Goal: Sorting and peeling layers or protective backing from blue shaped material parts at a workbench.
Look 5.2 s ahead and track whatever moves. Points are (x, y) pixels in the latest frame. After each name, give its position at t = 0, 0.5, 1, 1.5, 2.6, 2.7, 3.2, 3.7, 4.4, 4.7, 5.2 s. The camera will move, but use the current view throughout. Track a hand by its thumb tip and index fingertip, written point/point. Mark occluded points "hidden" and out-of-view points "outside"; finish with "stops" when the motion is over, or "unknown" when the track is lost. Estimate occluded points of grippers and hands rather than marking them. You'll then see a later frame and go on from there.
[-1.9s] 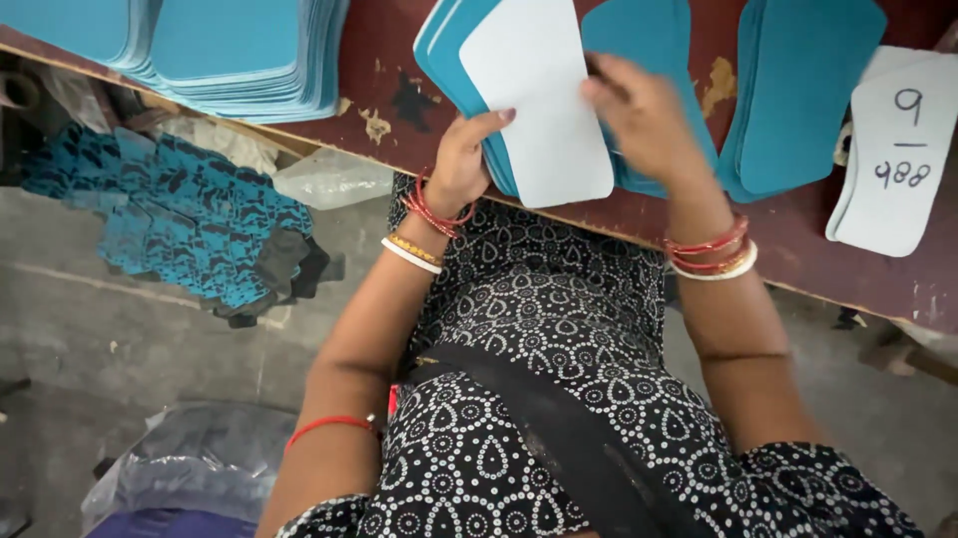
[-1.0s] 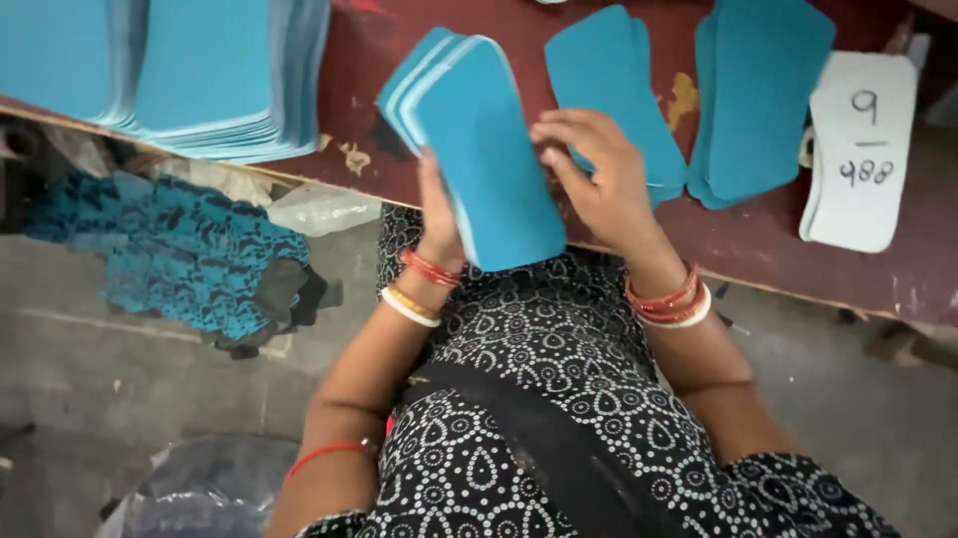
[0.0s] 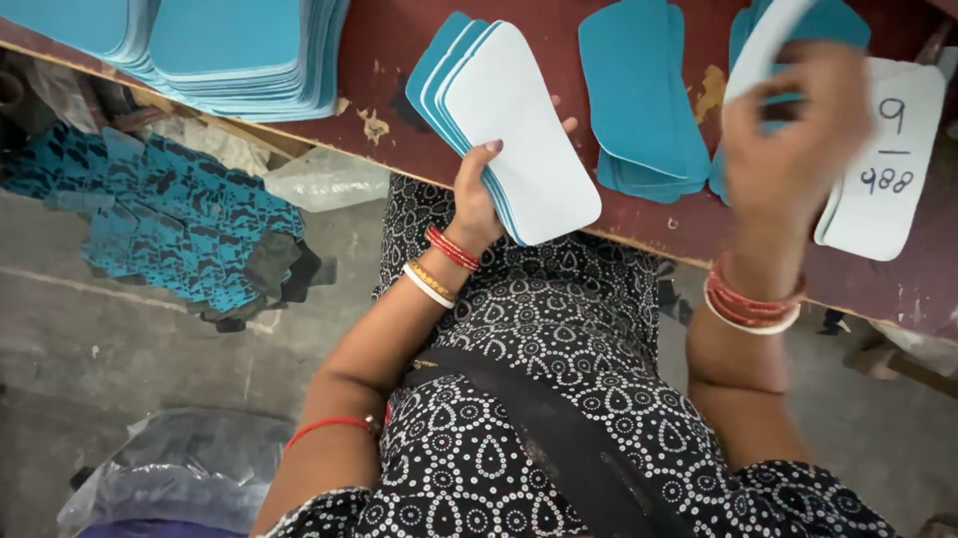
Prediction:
bunch of blue and white cut pieces: (501, 129) (503, 131) (513, 138) (489, 132) (520, 138) (520, 139) (515, 143) (518, 123) (522, 135) (495, 123) (524, 127)
blue piece with white back: (771, 52) (794, 95) (794, 95) hidden hidden hidden hidden hidden hidden hidden hidden
blue piece with white back: (521, 134) (529, 138) (858, 35) (808, 105) hidden hidden hidden hidden hidden hidden hidden
blue piece with white back: hidden hidden (531, 143) (510, 131) (650, 91) hidden hidden hidden hidden hidden hidden
blue piece with white back: hidden hidden hidden hidden (814, 58) (680, 71) (635, 79) (635, 79) hidden hidden hidden
blue piece with white back: hidden hidden hidden hidden (547, 142) (544, 143) (712, 88) (824, 104) (824, 104) (824, 104) hidden
blue piece with white back: hidden hidden hidden hidden hidden hidden (531, 147) (542, 134) (650, 88) stops
blue piece with white back: hidden hidden hidden hidden hidden hidden hidden hidden (547, 145) (581, 121) (823, 90)
left hand: (495, 145)/(537, 95) (514, 168)/(546, 147) (516, 157)/(555, 106) (468, 130)/(535, 101) (514, 171)/(531, 152) (510, 171)/(532, 152) (516, 164)/(549, 118) (524, 153)/(553, 144) (512, 143)/(546, 130) (499, 132)/(535, 112) (508, 129)/(555, 105)
right hand: (744, 105)/(754, 100) (550, 155)/(578, 103) (804, 127)/(816, 86) (518, 189)/(531, 164) (788, 77)/(805, 75) (691, 97)/(707, 83) (742, 118)/(755, 107) (565, 152)/(598, 99) (617, 138)/(640, 97) (633, 163)/(669, 114) (680, 123)/(691, 96)

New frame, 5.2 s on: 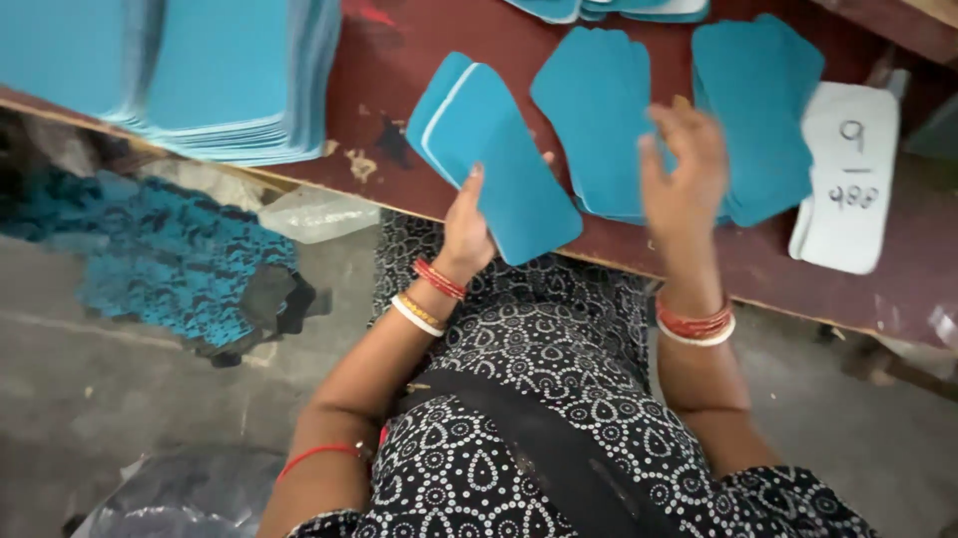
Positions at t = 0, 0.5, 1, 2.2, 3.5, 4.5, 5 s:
bunch of blue and white cut pieces: (491, 158) (481, 153) (494, 154) (545, 169) hidden hidden hidden
blue piece with white back: (503, 164) (507, 156) (661, 92) hidden hidden hidden hidden
blue piece with white back: hidden hidden (510, 156) (614, 154) hidden hidden hidden
left hand: (475, 162)/(520, 136) (483, 178)/(515, 154) (490, 176)/(511, 160) (530, 206)/(519, 145) (395, 134)/(388, 118) (409, 167)/(397, 156) (412, 159)/(399, 149)
right hand: (637, 148)/(645, 123) (508, 209)/(517, 186) (657, 140)/(668, 139) (672, 150)/(677, 149) (557, 7)/outside unknown

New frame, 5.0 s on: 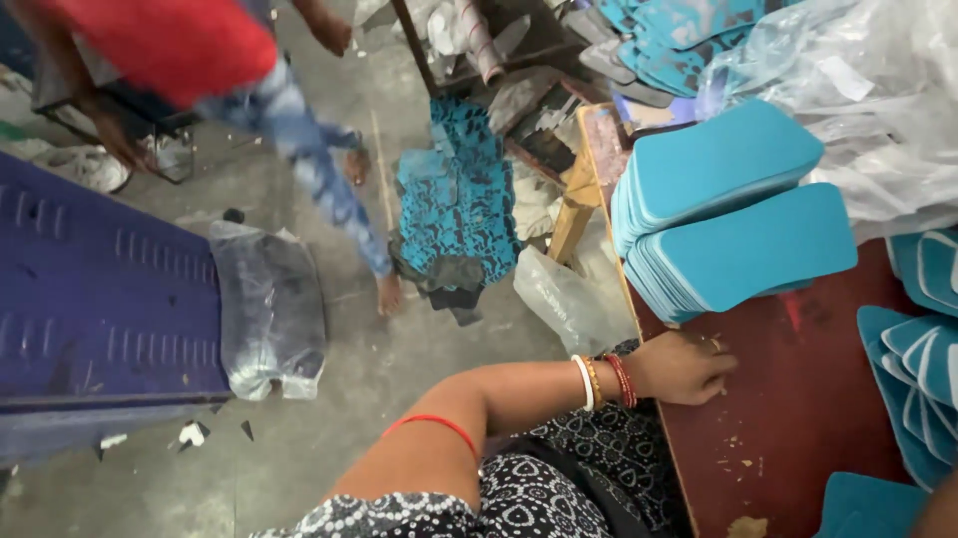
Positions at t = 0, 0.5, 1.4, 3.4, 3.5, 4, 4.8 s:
bunch of blue and white cut pieces: (931, 269) (931, 269) outside outside outside outside outside
left hand: (720, 384)/(721, 368) (726, 374)/(728, 357) (722, 369)/(731, 360) (715, 355)/(734, 345) (716, 354)/(730, 346) (717, 357)/(730, 349) (724, 344)/(745, 330)

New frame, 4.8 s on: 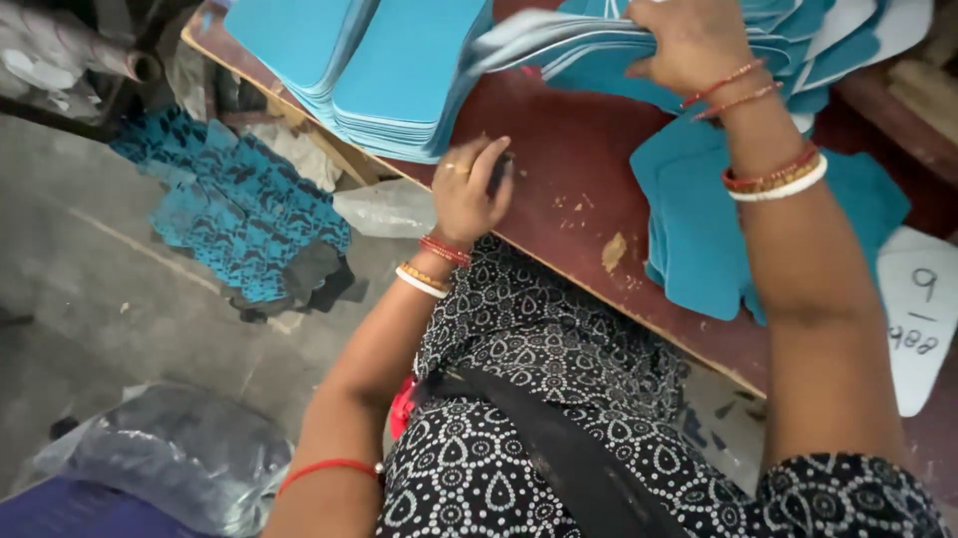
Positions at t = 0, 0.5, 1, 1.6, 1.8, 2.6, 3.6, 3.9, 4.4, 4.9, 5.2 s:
bunch of blue and white cut pieces: (584, 45) (553, 139) (559, 142) (564, 132) (564, 112) (557, 125) (583, 176) (595, 186) (569, 175) (589, 191) (582, 188)
blue piece with white back: hidden hidden hidden hidden hidden hidden (623, 161) (895, 220) (869, 247) stops
blue piece with white back: hidden hidden hidden hidden hidden hidden hidden (628, 195) (630, 208) (746, 205) (751, 205)
left hand: (511, 173)/(508, 150) (503, 179)/(492, 106) (513, 172)/(515, 137) (550, 181)/(494, 103) (549, 151)/(525, 77) (511, 139)/(458, 43) (582, 178)/(627, 163) (583, 188)/(631, 168) (589, 197)/(612, 190) (585, 195)/(609, 188) (578, 193)/(606, 185)
right hand: (630, 74)/(642, 35) (588, 149)/(569, 127) (602, 128)/(578, 109) (600, 137)/(619, 34) (597, 122)/(582, 85) (601, 156)/(605, 119) (646, 240)/(667, 225) (876, 253)/(925, 234) (638, 240)/(672, 205) (680, 231)/(688, 213) (605, 223)/(623, 195)

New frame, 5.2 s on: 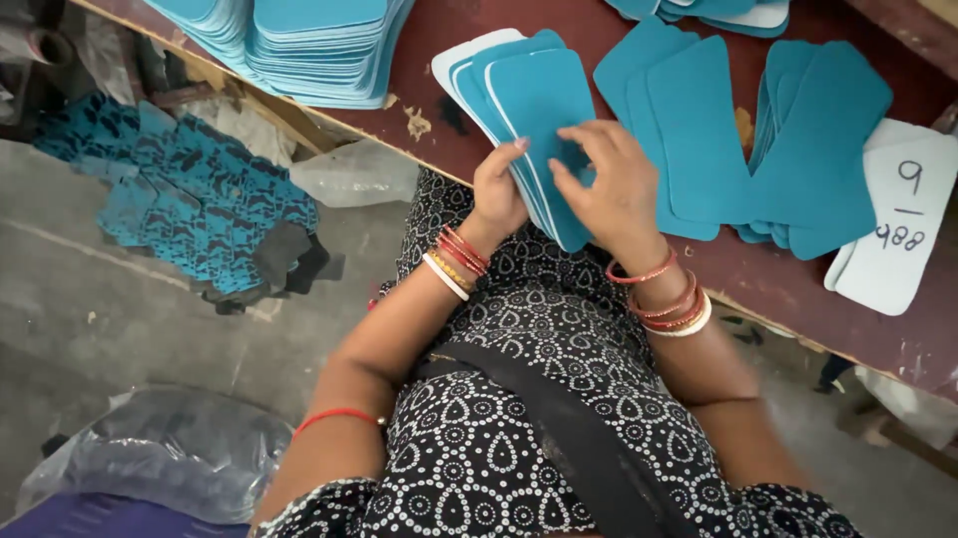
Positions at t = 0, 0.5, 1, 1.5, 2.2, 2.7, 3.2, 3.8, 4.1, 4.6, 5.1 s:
bunch of blue and white cut pieces: (524, 131) (525, 131) (536, 132) (536, 130) (535, 129) (526, 131) (544, 136) (531, 136) (531, 136) (547, 141) (522, 134)
blue piece with white back: (545, 142) (559, 120) (801, 126) (801, 126) (801, 126) (801, 126) hidden hidden hidden hidden hidden
blue piece with white back: hidden hidden (566, 148) (746, 62) (695, 125) stops
blue piece with white back: hidden hidden hidden (546, 139) (558, 144) (569, 158) (830, 146) (830, 146) (830, 146) hidden hidden
blue piece with white back: hidden hidden hidden hidden hidden hidden (575, 151) (561, 137) (550, 146) (828, 116) (808, 129)
blue piece with white back: hidden hidden hidden hidden hidden hidden hidden hidden hidden (567, 151) (558, 117)
left hand: (521, 138)/(550, 123) (531, 159)/(549, 143) (531, 160)/(555, 136) (529, 153)/(555, 132) (537, 157)/(558, 136) (533, 149)/(557, 136) (543, 157)/(560, 135) (523, 137)/(555, 128) (527, 143)/(552, 130) (522, 153)/(545, 137) (524, 154)/(543, 142)
right hand: (550, 169)/(564, 134) (596, 173)/(621, 152) (640, 153)/(687, 99) (708, 150)/(725, 105) (589, 162)/(616, 109) (613, 157)/(639, 133) (651, 161)/(698, 114) (590, 186)/(576, 188) (579, 161)/(619, 107) (851, 129)/(900, 95) (579, 184)/(596, 139)

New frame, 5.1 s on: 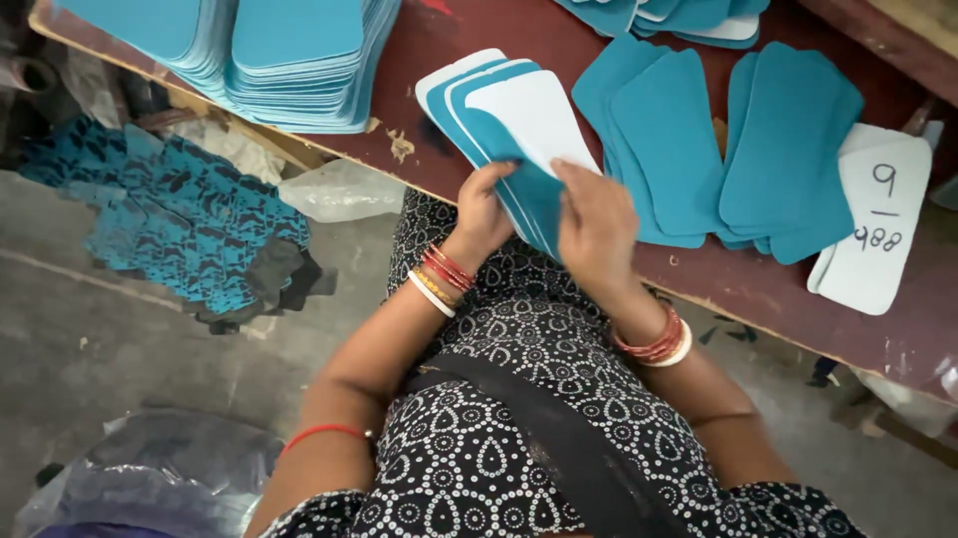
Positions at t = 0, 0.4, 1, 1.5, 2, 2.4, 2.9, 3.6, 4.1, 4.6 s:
blue piece with white back: (536, 134) (793, 132) (793, 139) (793, 139) (793, 139) hidden hidden hidden hidden hidden
blue piece with white back: hidden (559, 179) (593, 161) (627, 130) (662, 131) (662, 131) hidden hidden hidden hidden
blue piece with white back: hidden hidden hidden (535, 146) (527, 152) (824, 110) (828, 139) hidden hidden hidden
blue piece with white back: hidden hidden hidden hidden hidden (561, 167) (657, 116) (673, 144) (673, 144) hidden
blue piece with white back: hidden hidden hidden hidden hidden hidden (522, 156) (754, 73) (771, 146) (771, 146)
blue piece with white back: hidden hidden hidden hidden hidden hidden hidden (514, 150) (503, 140) (657, 133)
left hand: (509, 169)/(527, 156) (521, 176)/(541, 156) (515, 168)/(534, 153) (515, 168)/(528, 148) (514, 172)/(528, 154) (518, 171)/(530, 150) (520, 157)/(540, 128) (502, 147)/(549, 131) (503, 151)/(537, 142) (514, 156)/(557, 143)
right hand: (562, 196)/(576, 153) (792, 151)/(857, 105) (644, 160)/(650, 135) (669, 164)/(674, 130) (567, 179)/(583, 140) (805, 151)/(842, 122) (690, 146)/(706, 140) (731, 159)/(757, 129) (527, 198)/(560, 145) (597, 190)/(630, 145)

